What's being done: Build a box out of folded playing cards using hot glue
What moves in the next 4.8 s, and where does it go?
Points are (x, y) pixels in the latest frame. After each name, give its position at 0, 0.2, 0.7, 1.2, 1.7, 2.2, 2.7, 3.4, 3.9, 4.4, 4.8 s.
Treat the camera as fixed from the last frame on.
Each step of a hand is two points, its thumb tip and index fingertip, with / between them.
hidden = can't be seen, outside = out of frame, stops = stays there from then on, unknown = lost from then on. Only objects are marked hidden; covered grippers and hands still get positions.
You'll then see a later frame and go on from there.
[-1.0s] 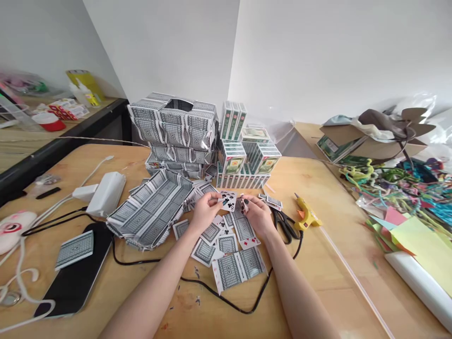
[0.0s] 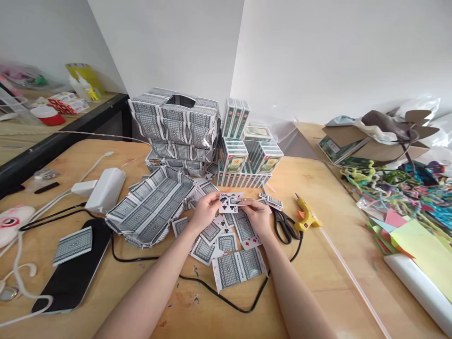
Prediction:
black clubs playing card: (228, 203) (228, 205) (229, 211) (229, 212) (230, 211) (230, 214) (230, 218) (230, 220) (233, 220) (233, 222) (234, 225)
left hand: (223, 202)/(227, 195) (223, 203)/(228, 197) (229, 203)/(228, 203) (230, 205)/(231, 202) (230, 207)/(233, 204) (232, 209)/(233, 206) (230, 214)/(229, 217) (233, 212)/(226, 216) (236, 215)/(232, 219) (236, 216)/(230, 222) (236, 217)/(231, 222)

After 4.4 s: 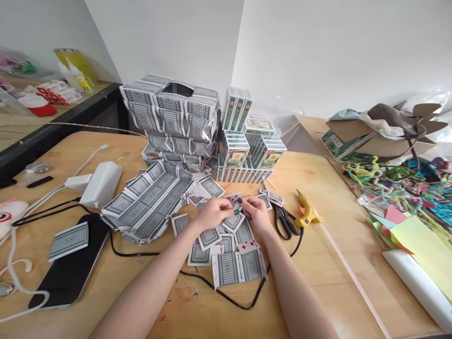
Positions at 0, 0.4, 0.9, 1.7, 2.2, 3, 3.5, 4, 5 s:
long card strip with red diamond ends: (244, 232) (244, 232) (244, 232) (244, 232) (244, 232) (244, 232) (244, 232) (244, 232) (241, 207)
black clubs playing card: (233, 218) (234, 221) (234, 218) (231, 215) (232, 214) (232, 212) (231, 208) hidden hidden
folded red-suit playing card: (235, 201) (235, 201) (236, 200) (236, 200) (237, 199) (237, 199) (234, 199) (238, 191) hidden
left hand: (235, 212)/(230, 217) (236, 213)/(230, 218) (236, 208)/(236, 208) (235, 205)/(233, 211) (234, 205)/(236, 208) (234, 203)/(236, 206) (230, 205)/(227, 212) (218, 193)/(215, 208) (217, 192)/(218, 196)
right hand: (241, 201)/(240, 206) (241, 201)/(240, 206) (242, 200)/(241, 203) (242, 199)/(242, 203) (243, 199)/(243, 203) (244, 198)/(244, 202) (240, 202)/(239, 205) (253, 195)/(252, 197) (243, 203)/(242, 202)

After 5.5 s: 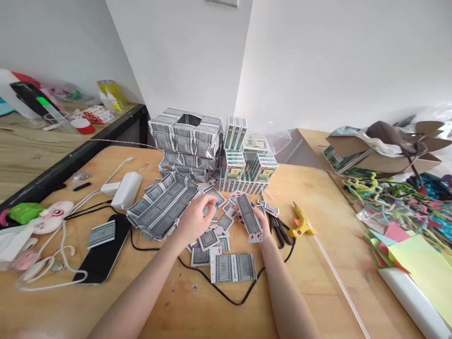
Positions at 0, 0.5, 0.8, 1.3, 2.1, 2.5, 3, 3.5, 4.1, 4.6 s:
long card strip with red diamond ends: (248, 215) (261, 215) (267, 214) (265, 214) (263, 214) (263, 215) (261, 215) (257, 217) (254, 222) (250, 220)
wide panel of joined playing cards: (233, 267) (235, 258) (238, 225) (231, 224) stops
left hand: (215, 209)/(217, 202) (226, 258)/(231, 236) (233, 226)/(235, 210) (231, 215)/(233, 217) (230, 200)/(234, 203) (179, 109)/(183, 106) (238, 292)/(251, 287) (277, 315)/(298, 328) (177, 225)/(180, 207) (163, 223)/(166, 212)
right hand: (252, 206)/(242, 204) (265, 208)/(254, 204) (271, 207)/(260, 203) (268, 208)/(261, 208) (262, 207)/(252, 204) (260, 207)/(252, 204) (261, 208)/(254, 208) (262, 209)/(252, 206) (248, 220)/(252, 210) (244, 218)/(261, 205)

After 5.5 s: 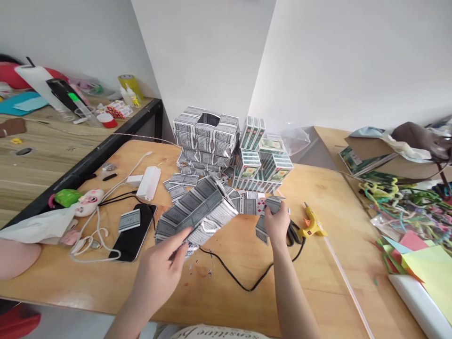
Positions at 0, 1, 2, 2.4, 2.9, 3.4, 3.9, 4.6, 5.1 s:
shallow tray made of playing cards: (196, 217) (231, 230) (235, 235) (235, 234) (236, 234) (235, 233) (237, 228) stops
long card strip with red diamond ends: (268, 217) (296, 214) (266, 234) (263, 233) (263, 233) (261, 232) (236, 189) (234, 191) (205, 195)
left hand: (184, 244)/(192, 231) (219, 256)/(237, 250) (243, 210)/(245, 205) (244, 210)/(247, 204) (244, 209)/(247, 204) (241, 210)/(250, 201) (211, 185)/(215, 177) (215, 188)/(215, 187) (187, 192)/(185, 197)
right hand: (269, 207)/(273, 203) (300, 204)/(298, 200) (266, 213)/(263, 219) (260, 209)/(259, 218) (257, 208)/(259, 214) (256, 204)/(256, 212) (272, 202)/(264, 206) (264, 189)/(263, 193) (244, 215)/(241, 216)

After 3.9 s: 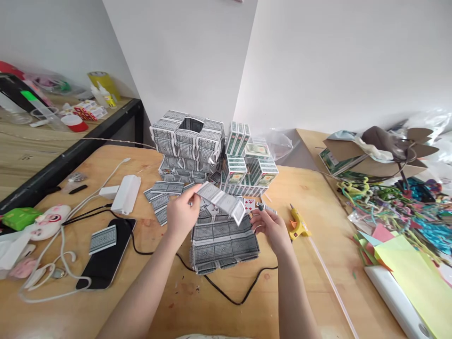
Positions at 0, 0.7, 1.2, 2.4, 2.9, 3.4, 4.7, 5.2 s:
long card strip with red diamond ends: (222, 202) (221, 201) (190, 206) (173, 206) stops
left hand: (196, 196)/(200, 186) (201, 198)/(201, 195) (171, 203)/(169, 208) (215, 190)/(221, 186) (214, 186)/(217, 185) (204, 187)/(206, 184) (217, 190)/(215, 190) (209, 195)/(213, 192)
right hand: (260, 209)/(252, 213) (251, 196)/(251, 199) (231, 227)/(229, 226) (238, 225)/(233, 215) (240, 225)/(233, 215) (241, 225)/(235, 216) (242, 225)/(235, 216) (252, 216)/(249, 209)

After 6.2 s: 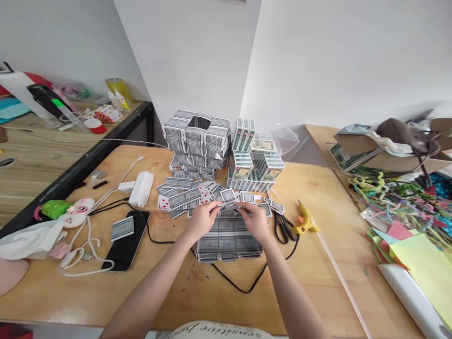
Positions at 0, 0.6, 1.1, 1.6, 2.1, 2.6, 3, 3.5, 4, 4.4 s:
right hand: (241, 209)/(235, 207) (239, 208)/(235, 207) (238, 209)/(236, 208) (238, 209)/(236, 210) (239, 209)/(236, 210) (238, 209)/(235, 210) (242, 210)/(233, 207) (236, 211)/(231, 210) (236, 213)/(231, 215) (242, 209)/(235, 210)

